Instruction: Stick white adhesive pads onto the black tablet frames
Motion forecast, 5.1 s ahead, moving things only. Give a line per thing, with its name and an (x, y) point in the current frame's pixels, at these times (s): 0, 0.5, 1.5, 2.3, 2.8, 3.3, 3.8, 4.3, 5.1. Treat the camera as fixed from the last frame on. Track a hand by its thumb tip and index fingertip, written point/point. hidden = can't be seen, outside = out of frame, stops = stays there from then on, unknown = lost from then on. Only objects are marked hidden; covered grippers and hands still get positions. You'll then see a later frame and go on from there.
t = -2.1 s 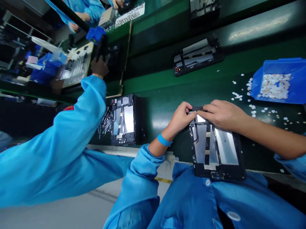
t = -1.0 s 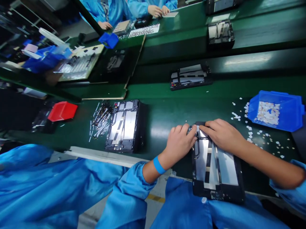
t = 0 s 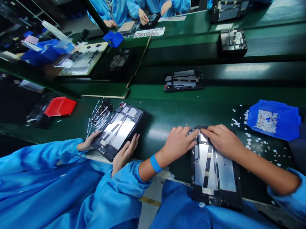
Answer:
black tablet frame: (215, 168) (215, 167) (215, 166) (215, 167) (214, 167) (141, 136) (125, 134) stops
black tablet frame: (184, 81) (184, 81) (184, 81) (184, 81) (184, 81) (184, 81) (145, 80) (150, 92) (225, 170)
left hand: (196, 143)/(197, 132) (195, 144)/(194, 131) (190, 143)/(188, 129) (196, 149)/(193, 137) (196, 150)/(194, 137) (129, 119)/(127, 110) (102, 122)/(104, 117) (155, 106)/(158, 107) (195, 161)/(197, 155)
right hand: (210, 136)/(201, 131) (209, 139)/(200, 132) (225, 138)/(215, 130) (241, 154)/(241, 138) (238, 150)/(236, 136) (196, 107)/(196, 103) (160, 75)/(159, 79) (170, 102)/(174, 102) (232, 186)/(227, 166)

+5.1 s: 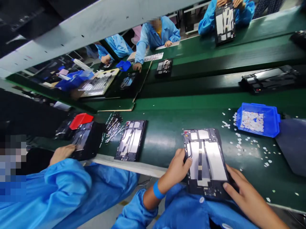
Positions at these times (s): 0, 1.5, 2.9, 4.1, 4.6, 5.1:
left hand: (190, 160)/(192, 155) (192, 141)/(194, 141) (191, 141)/(191, 141) (191, 142)/(190, 142) (186, 139)/(190, 136) (188, 138)/(192, 135)
right hand: (226, 183)/(222, 165) (196, 140)/(193, 137) (248, 125)/(250, 126) (245, 128)/(247, 131) (198, 132)/(200, 138) (197, 134)/(201, 139)

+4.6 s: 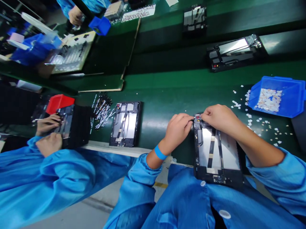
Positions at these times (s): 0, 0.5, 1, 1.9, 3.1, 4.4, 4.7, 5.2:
left hand: (191, 122)/(194, 119) (193, 121)/(197, 118) (195, 125)/(196, 122) (191, 126)/(195, 122) (188, 122)/(196, 116) (221, 142)/(227, 133) (210, 129)/(208, 130) (195, 127)/(196, 126)
right hand: (203, 115)/(207, 121) (203, 116)/(207, 122) (214, 114)/(207, 114) (208, 124)/(199, 122) (253, 148)/(247, 136) (267, 145)/(260, 147) (221, 131)/(215, 134) (211, 120)/(201, 117)

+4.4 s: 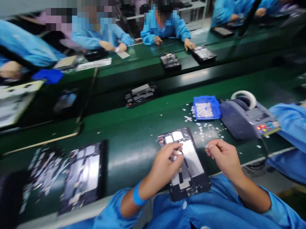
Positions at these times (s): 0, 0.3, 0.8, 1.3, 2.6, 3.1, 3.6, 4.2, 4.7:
left hand: (179, 156)/(181, 147) (168, 148)/(167, 149) (161, 149)/(162, 148) (160, 148)/(162, 147) (162, 139)/(163, 140) (162, 138)/(163, 141) (163, 138)/(163, 140) (161, 139)/(160, 137) (162, 139)/(162, 136)
right hand: (209, 145)/(207, 148) (177, 146)/(176, 150) (173, 138)/(165, 138) (173, 138)/(167, 138) stops

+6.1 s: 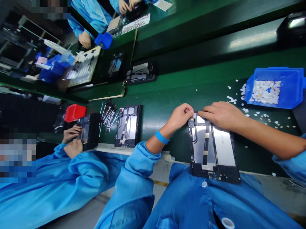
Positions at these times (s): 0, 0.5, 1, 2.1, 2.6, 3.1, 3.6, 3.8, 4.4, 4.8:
black tablet frame: (213, 146) (213, 147) (213, 146) (126, 125) (125, 125) (118, 129) stops
black tablet frame: (141, 73) (141, 73) (141, 73) (141, 73) (120, 79) (125, 84) (204, 149) (208, 144) (210, 145) (214, 144)
left hand: (192, 113)/(193, 113) (191, 113)/(193, 112) (195, 114)/(194, 112) (115, 124)/(115, 116) (110, 131)/(105, 124) (142, 110)/(145, 104) (195, 142)/(197, 126) (191, 137)/(191, 123) (193, 157)/(188, 136) (190, 117)/(193, 113)
right hand: (208, 116)/(199, 114) (208, 116)/(200, 116) (209, 115)/(202, 112) (194, 117)/(192, 112) (139, 71)/(144, 76) (148, 86)/(154, 89) (247, 163)/(239, 142) (232, 167)/(229, 150) (229, 170)/(231, 146) (236, 147)/(231, 131)

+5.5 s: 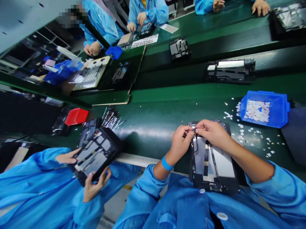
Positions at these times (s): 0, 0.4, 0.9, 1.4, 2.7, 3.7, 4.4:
left hand: (193, 133)/(193, 130) (194, 134)/(195, 133) (194, 135)/(196, 136) (193, 133)/(191, 134) (184, 132)/(186, 132) (190, 133)/(195, 128) (186, 130)/(194, 129)
right hand: (196, 130)/(196, 131) (198, 132)/(193, 130) (198, 131)/(197, 132) (273, 111)/(273, 114) (219, 126)/(217, 128) (198, 126)/(201, 131) (206, 134)/(195, 131)

